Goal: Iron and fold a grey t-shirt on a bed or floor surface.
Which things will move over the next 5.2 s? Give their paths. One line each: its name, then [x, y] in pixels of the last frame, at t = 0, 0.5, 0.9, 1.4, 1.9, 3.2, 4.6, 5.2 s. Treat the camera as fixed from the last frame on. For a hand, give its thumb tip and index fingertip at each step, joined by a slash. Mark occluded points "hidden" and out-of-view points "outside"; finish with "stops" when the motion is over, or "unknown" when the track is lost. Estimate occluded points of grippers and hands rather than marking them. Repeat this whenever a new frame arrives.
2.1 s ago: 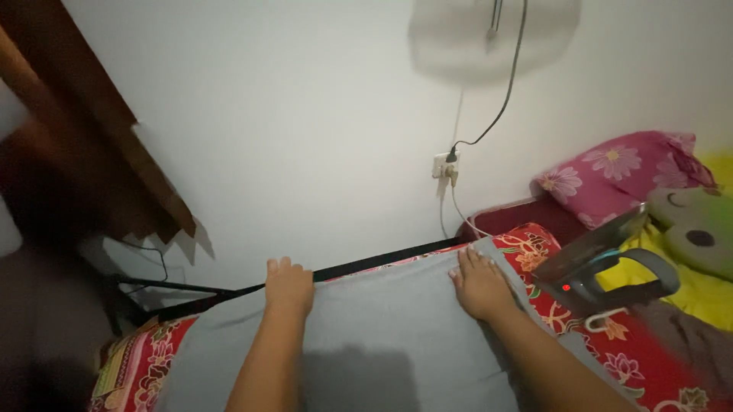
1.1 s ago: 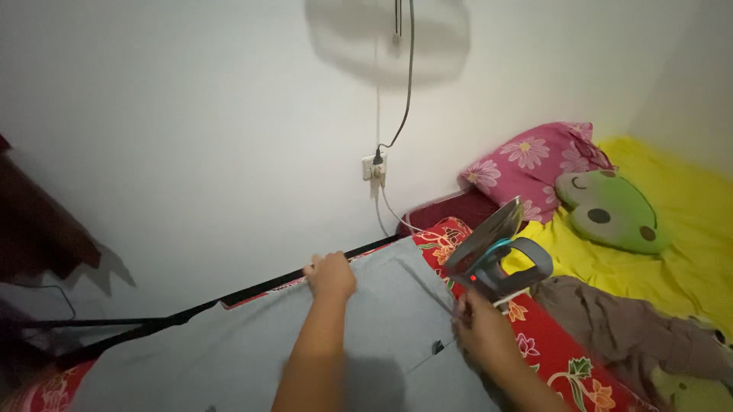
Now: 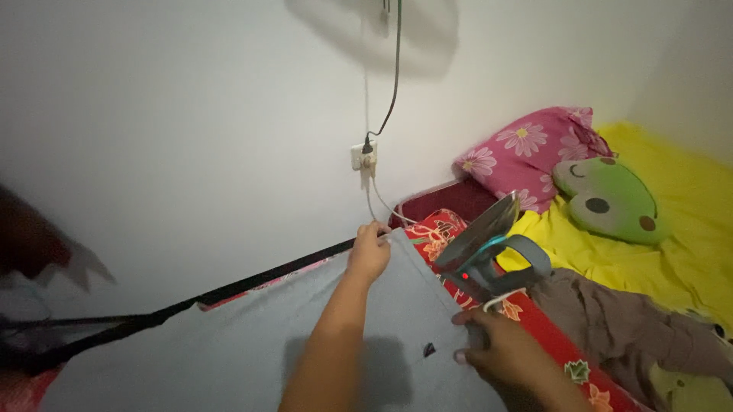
grey t-shirt: [286, 357] [263, 394] outside outside stops
left hand: [383, 242]/[385, 230] [374, 353]/[360, 352] outside/[283, 385] outside outside/[316, 387] outside/[280, 381] outside outside
right hand: [456, 358]/[457, 328] [465, 355]/[480, 328] [467, 358]/[488, 330] [419, 394]/[423, 345] [406, 391]/[405, 346] [420, 365]/[422, 320] outside outside

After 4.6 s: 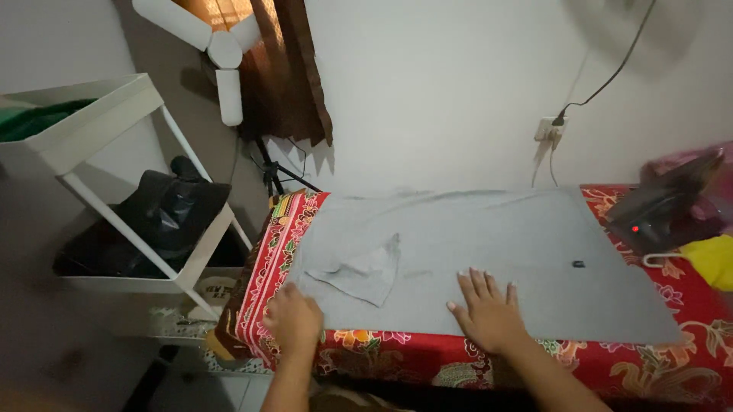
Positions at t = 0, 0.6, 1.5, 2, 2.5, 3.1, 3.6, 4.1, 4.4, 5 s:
grey electric iron: [664, 209] [664, 209] [664, 209] [657, 208] [534, 304] [517, 304] [455, 305] [447, 289] [401, 294] [348, 296]
left hand: [309, 299]/[286, 285] [286, 300]/[280, 294] [468, 297]/[449, 269] [452, 289]/[432, 264] [428, 284]/[427, 264] [368, 284]/[367, 268] [320, 298]/[302, 287] [313, 305]/[291, 301] [301, 308]/[284, 311] [286, 321]/[276, 318]
right hand: [451, 304]/[463, 272] [451, 305]/[464, 273] [607, 299]/[625, 276] [667, 205]/[677, 205] [495, 295]/[502, 270] [480, 300]/[499, 277] [422, 308]/[442, 285] [407, 282]/[431, 265] [364, 293]/[390, 272] [300, 283]/[338, 273]

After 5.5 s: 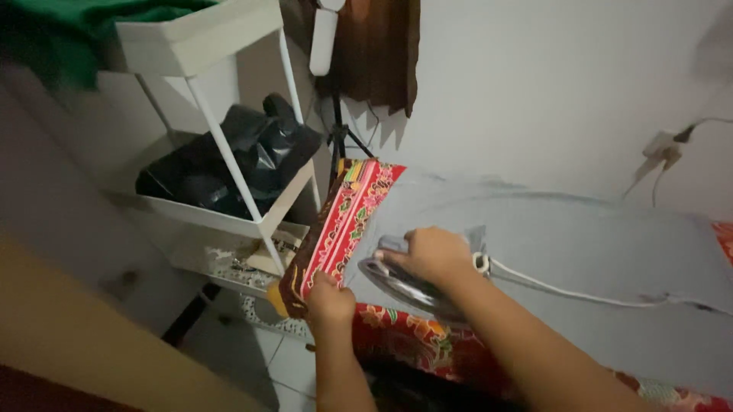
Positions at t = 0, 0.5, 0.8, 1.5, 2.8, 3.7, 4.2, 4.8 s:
grey electric iron: [421, 279] [410, 304] [401, 295] [414, 290] [580, 321] [654, 345] [648, 334] [659, 342]
left hand: [341, 290]/[332, 283] [312, 275]/[300, 268] [321, 269]/[312, 262] [337, 252]/[333, 247] [410, 268]/[388, 249] [491, 295]/[501, 277] [491, 292]/[494, 285] [486, 291]/[495, 275]
right hand: [379, 255]/[416, 254] [362, 296]/[408, 287] [358, 280]/[394, 271] [370, 265]/[406, 270] [535, 286]/[569, 295] [612, 305]/[629, 304] [601, 304]/[629, 313] [613, 312]/[635, 310]

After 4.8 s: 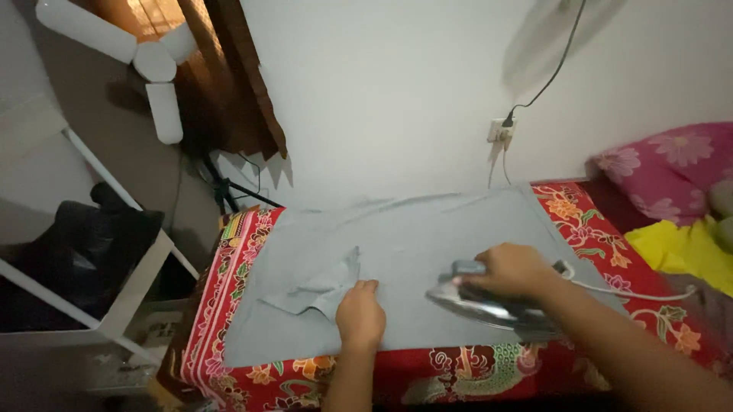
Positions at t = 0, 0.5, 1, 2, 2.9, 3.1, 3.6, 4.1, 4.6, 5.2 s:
grey electric iron: [495, 300] [486, 325] [542, 306] [581, 305] [565, 298] [562, 318] [536, 308] [511, 300] [588, 311] [576, 283]
left hand: [366, 300]/[373, 283] [366, 294]/[372, 282] [367, 296]/[372, 285] [368, 294]/[372, 284] [369, 292]/[373, 284] [367, 293]/[372, 285] [369, 295]/[373, 286] [369, 294]/[374, 284] [372, 293]/[377, 285] [386, 301]/[388, 287]
right hand: [455, 287]/[479, 276] [451, 319]/[474, 302] [503, 280]/[529, 277] [556, 314]/[558, 284] [527, 291]/[544, 271] [533, 319]/[535, 286] [502, 304]/[525, 287] [472, 291]/[491, 273] [570, 304]/[578, 280] [545, 265]/[573, 250]

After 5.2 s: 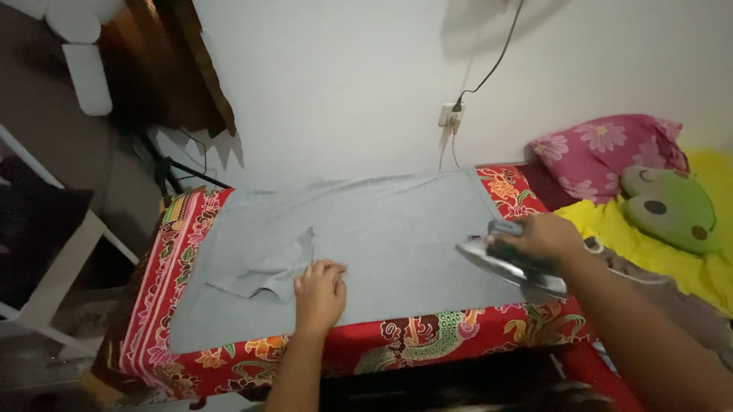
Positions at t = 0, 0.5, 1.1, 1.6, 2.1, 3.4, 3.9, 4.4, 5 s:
grey electric iron: [515, 259] [448, 218] [461, 228] [461, 228] [461, 228] [500, 278] [476, 298] [449, 287] [415, 234]
left hand: [340, 282]/[343, 269] [336, 274]/[338, 265] [335, 275]/[337, 265] [426, 315]/[416, 302] [440, 316]/[433, 312] [336, 282]/[327, 267] [335, 282]/[328, 267] [344, 283]/[330, 263] [354, 282]/[334, 256]
right hand: [489, 243]/[514, 229] [450, 204]/[460, 197] [485, 261]/[496, 249] [497, 315]/[484, 302] [525, 319]/[505, 298] [478, 274]/[488, 248] [459, 297]/[466, 273] [424, 277]/[447, 263] [388, 231]/[406, 214]

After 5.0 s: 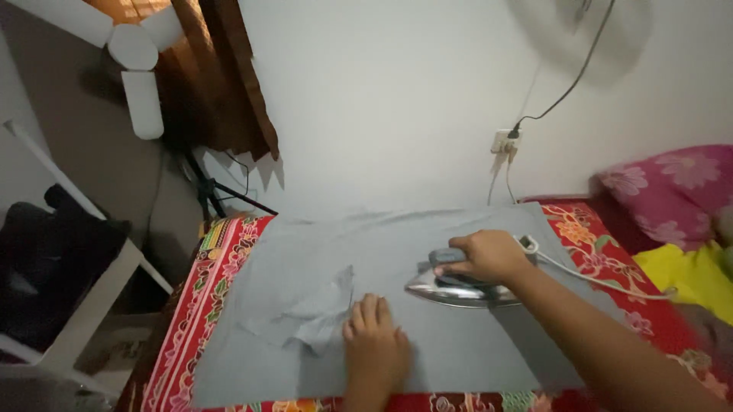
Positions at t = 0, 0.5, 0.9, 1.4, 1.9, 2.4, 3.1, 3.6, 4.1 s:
grey electric iron: [470, 280] [478, 223] [539, 220] [542, 314] [555, 224] [562, 215] [441, 254] [432, 247] [410, 219]
left hand: [399, 331]/[377, 299] [441, 292]/[416, 264] [440, 294]/[414, 268] [415, 282]/[405, 261] [430, 287]/[415, 266] [429, 287]/[414, 271] [394, 277]/[375, 257] [281, 254]/[266, 246] [276, 231]/[271, 228]
right hand: [439, 275]/[457, 255] [450, 201]/[476, 206] [514, 191]/[540, 205] [519, 308]/[537, 290] [524, 202]/[542, 195] [536, 186]/[567, 204] [416, 245]/[435, 234] [408, 242]/[421, 221] [382, 208]/[403, 193]

